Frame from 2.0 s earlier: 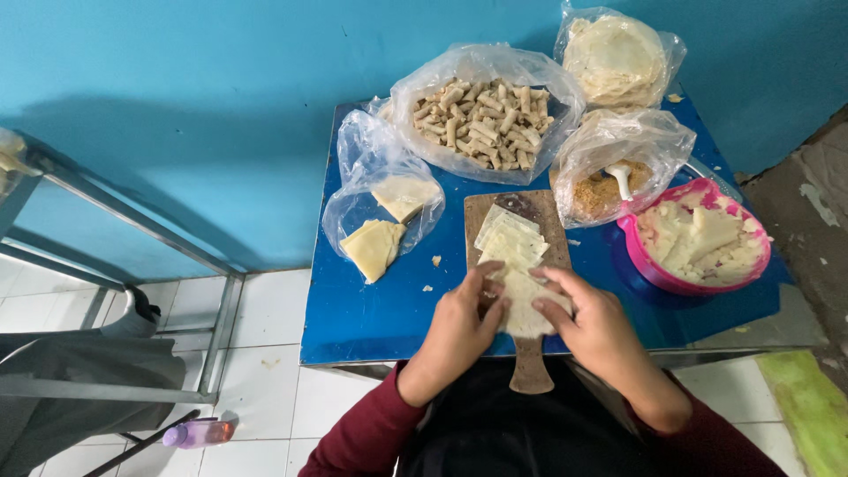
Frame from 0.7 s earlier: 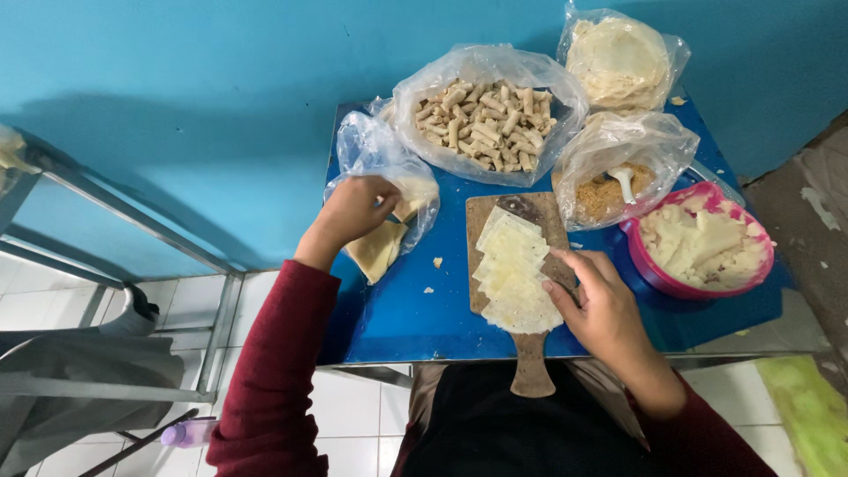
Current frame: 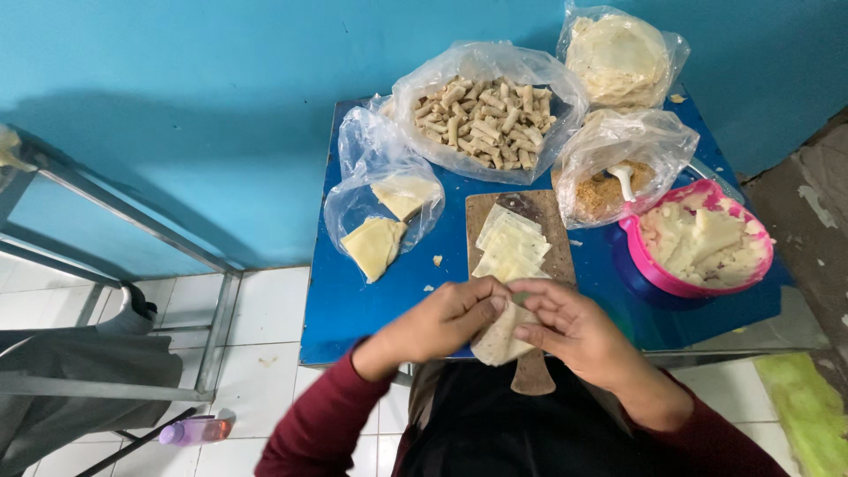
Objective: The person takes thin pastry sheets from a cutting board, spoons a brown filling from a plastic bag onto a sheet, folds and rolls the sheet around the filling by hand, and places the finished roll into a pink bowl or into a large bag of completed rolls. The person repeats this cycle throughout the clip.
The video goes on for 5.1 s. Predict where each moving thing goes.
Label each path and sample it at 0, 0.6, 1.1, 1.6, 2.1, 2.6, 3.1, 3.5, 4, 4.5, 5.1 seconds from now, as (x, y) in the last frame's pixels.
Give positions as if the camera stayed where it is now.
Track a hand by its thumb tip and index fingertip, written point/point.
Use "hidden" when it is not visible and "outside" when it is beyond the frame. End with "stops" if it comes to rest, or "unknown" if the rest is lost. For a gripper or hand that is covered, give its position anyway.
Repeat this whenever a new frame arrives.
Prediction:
thin pale pastry sheet: (505, 331) (521, 320) (523, 325) (524, 309) stops
left hand: (500, 307)/(509, 309) (506, 311)/(494, 291) (514, 327)/(501, 310) (509, 306)/(500, 283) (494, 302)/(485, 289) stops
right hand: (519, 332)/(507, 290) (526, 314)/(525, 274) (534, 319)/(531, 283) (529, 308)/(533, 268) (669, 278)/(705, 237) (662, 295)/(678, 265) (659, 297)/(674, 275) (658, 295)/(676, 266) (656, 297)/(671, 278) (665, 299)/(685, 286) (578, 312)/(550, 295)

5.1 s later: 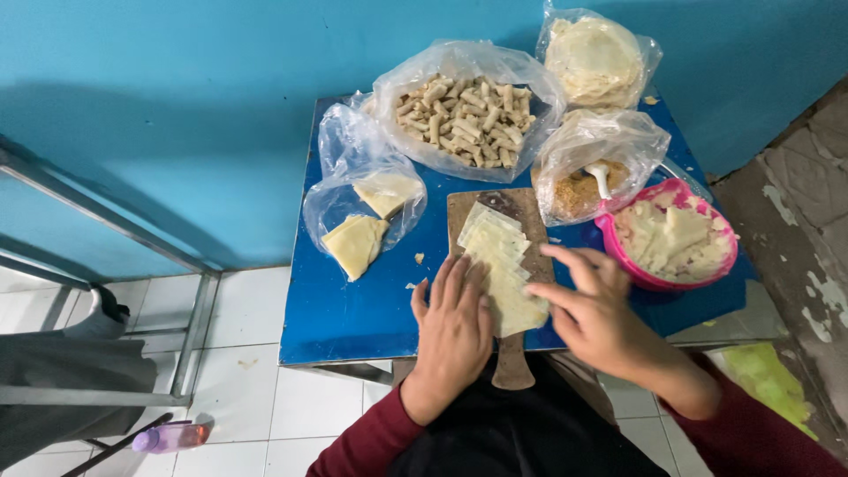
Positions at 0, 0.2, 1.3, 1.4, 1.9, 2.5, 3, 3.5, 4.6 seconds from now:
left hand: (482, 302)/(480, 265) (489, 302)/(476, 256) (479, 300)/(469, 256) (481, 298)/(470, 254) (475, 265)/(461, 229) stops
right hand: (557, 308)/(531, 291) (543, 306)/(503, 284) (538, 250)/(481, 242) (536, 231)/(486, 221) (529, 236)/(481, 217) (530, 225)/(479, 215) (512, 210)/(480, 196) (545, 228)/(505, 209) (654, 294)/(657, 264)

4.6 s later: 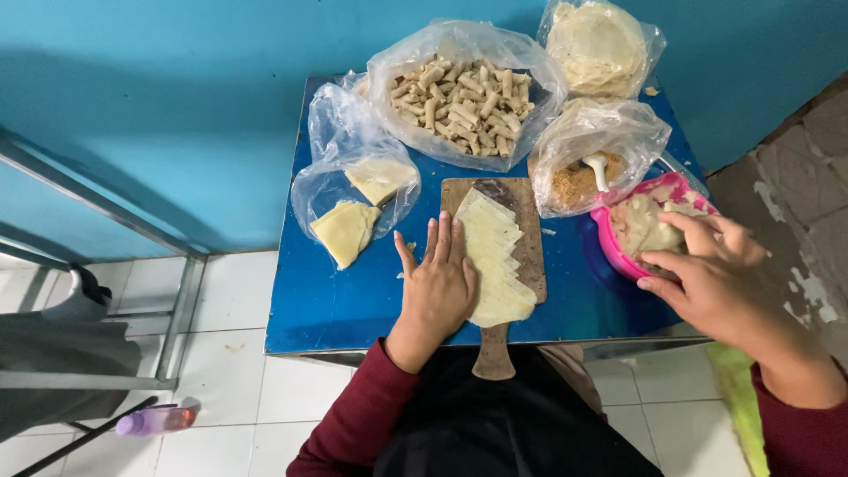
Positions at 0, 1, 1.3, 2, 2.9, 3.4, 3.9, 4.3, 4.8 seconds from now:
left hand: (467, 261)/(454, 221) (462, 258)/(447, 216) (467, 277)/(461, 235) (479, 281)/(467, 236) (474, 277)/(465, 235) stops
right hand: (645, 287)/(649, 258) (636, 284)/(639, 258) (550, 287)/(507, 273) (538, 288)/(488, 276) (532, 204)/(487, 187) (518, 203)/(482, 181) (516, 198)/(480, 177) (510, 218)/(476, 196) (516, 206)/(507, 188)

